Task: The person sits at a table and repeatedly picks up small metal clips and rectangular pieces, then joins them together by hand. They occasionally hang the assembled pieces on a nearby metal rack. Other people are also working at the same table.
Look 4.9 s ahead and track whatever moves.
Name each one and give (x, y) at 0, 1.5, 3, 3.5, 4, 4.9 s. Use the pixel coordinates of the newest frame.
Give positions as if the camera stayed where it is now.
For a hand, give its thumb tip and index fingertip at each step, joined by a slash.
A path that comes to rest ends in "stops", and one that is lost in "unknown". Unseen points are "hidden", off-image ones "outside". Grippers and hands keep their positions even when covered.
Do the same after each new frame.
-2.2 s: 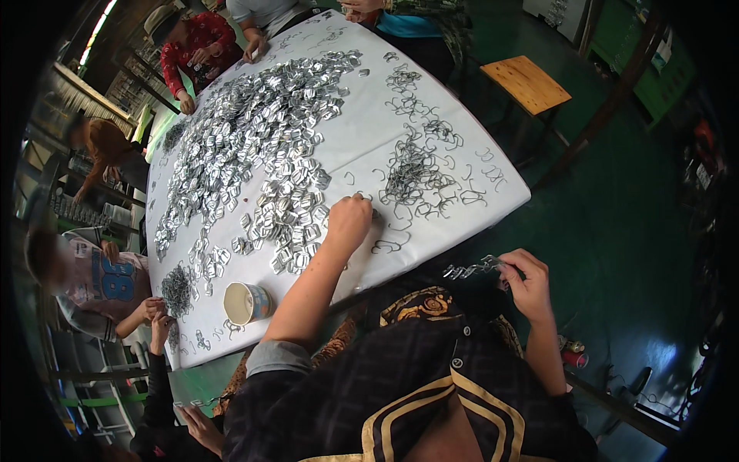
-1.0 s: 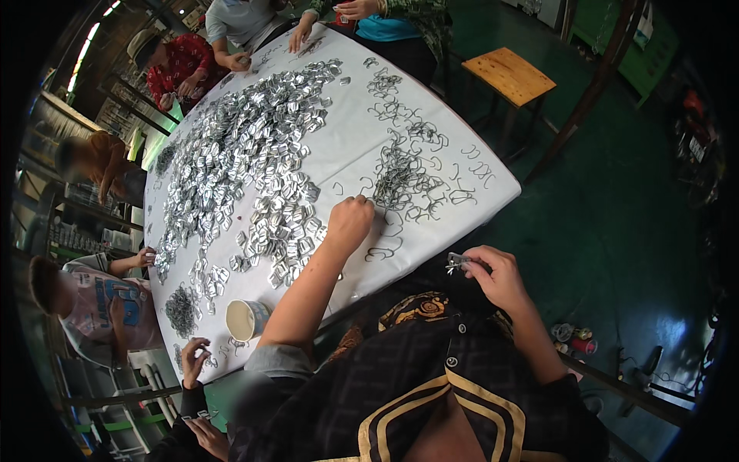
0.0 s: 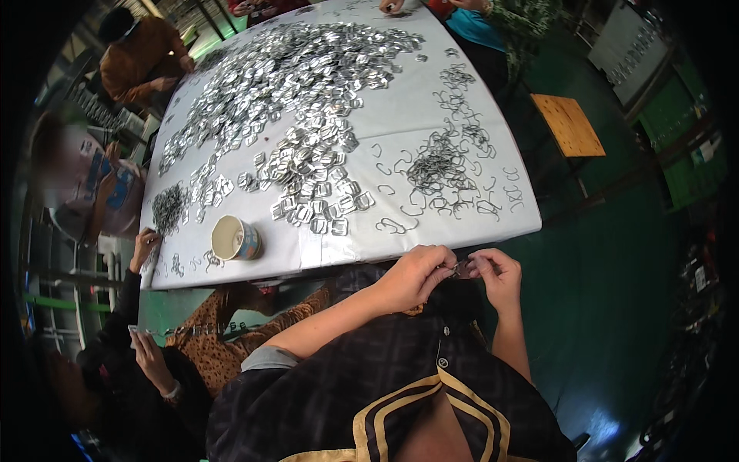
chain of linked metal clips and plates: (462, 269) (430, 259) (430, 269) (433, 266) (436, 267) (426, 281)
left hand: (447, 272)/(448, 265) (423, 272)/(420, 264) (361, 193)/(357, 185) (373, 202)/(370, 199) (428, 264)/(428, 258) (426, 283)/(428, 276)
right hand: (469, 259)/(469, 256) (436, 264)/(438, 257) (441, 277)/(443, 270) (442, 272)/(445, 266) (440, 275)/(443, 269) (388, 205)/(388, 197)

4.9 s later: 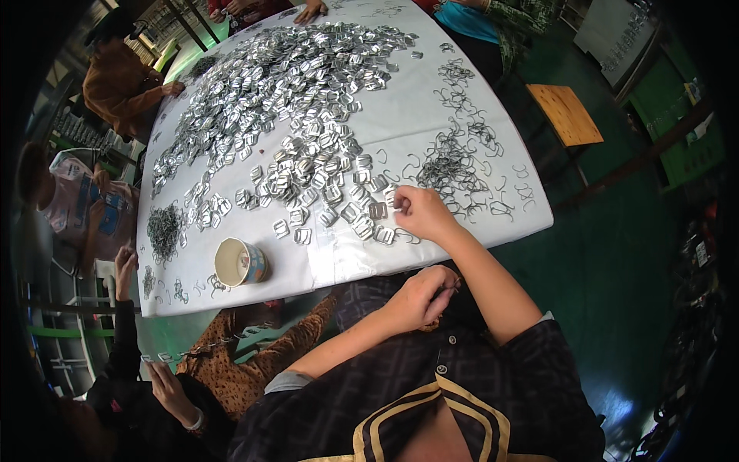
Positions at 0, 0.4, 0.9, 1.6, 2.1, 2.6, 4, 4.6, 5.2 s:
chain of linked metal clips and plates: (446, 291) (446, 269) (460, 264) (469, 268) (466, 269) (460, 272) (448, 253) (463, 264) (472, 270)
rectangular silver plate: (394, 199) (454, 245) (474, 259) (479, 267) (475, 265) hidden hidden hidden hidden
curved wire clip: hidden hidden hidden (402, 184) (453, 258) (467, 272) hidden hidden hidden
clump of dark wire clips: (445, 171) (445, 171) (445, 171) (445, 171) (445, 171) (445, 171) (445, 171) (447, 172) (448, 205)
left hand: (445, 292)/(448, 285) (442, 275)/(442, 267) (405, 250)/(407, 243) (408, 204)/(407, 204) (443, 258)/(442, 253) (460, 277)/(458, 269) (446, 266)/(442, 259) (430, 178)/(443, 171) (431, 193)/(442, 192)
right hand: (398, 214)/(397, 205) (461, 248)/(456, 233) (476, 265)/(475, 252) (481, 274)/(482, 260) (476, 273)/(481, 257) (474, 271)/(482, 253) (462, 251)/(463, 247) (473, 269)/(476, 263) (478, 278)/(481, 272)

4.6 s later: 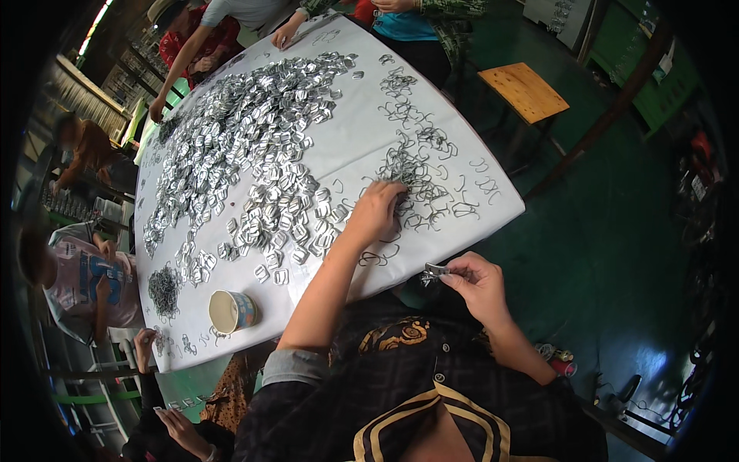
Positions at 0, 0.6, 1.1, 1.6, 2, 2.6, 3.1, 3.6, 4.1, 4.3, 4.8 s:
chain of linked metal clips and plates: (433, 274) (444, 278) (447, 278) (443, 281) (445, 283) (443, 281) (443, 276) (431, 287) (418, 305) (416, 302) (430, 287)
rectangular silver plate: (355, 221) (355, 221) (355, 221) (355, 221) (355, 221) (355, 221) (355, 221) (355, 221) (356, 220) (353, 222) (418, 243)
clump of dark wire clips: (401, 187) (407, 219) stops
left hand: (389, 196)/(400, 186) (393, 210)/(403, 207) (390, 177)/(392, 174) (415, 173)/(415, 171) (405, 174)/(405, 174) (397, 182)/(396, 182) (430, 272)/(427, 266) (436, 291)/(431, 286) (428, 305)/(423, 301) (426, 302)/(422, 297) (435, 293)/(429, 285)
right hand: (444, 276)/(446, 270) (452, 284)/(454, 277) (455, 284)/(458, 278) (452, 287)/(454, 280) (454, 288)/(456, 281) (451, 288)/(454, 281) (453, 281)/(455, 277) (453, 280)/(454, 276) (362, 230)/(365, 210) (360, 228)/(357, 210) (426, 238)/(424, 232)

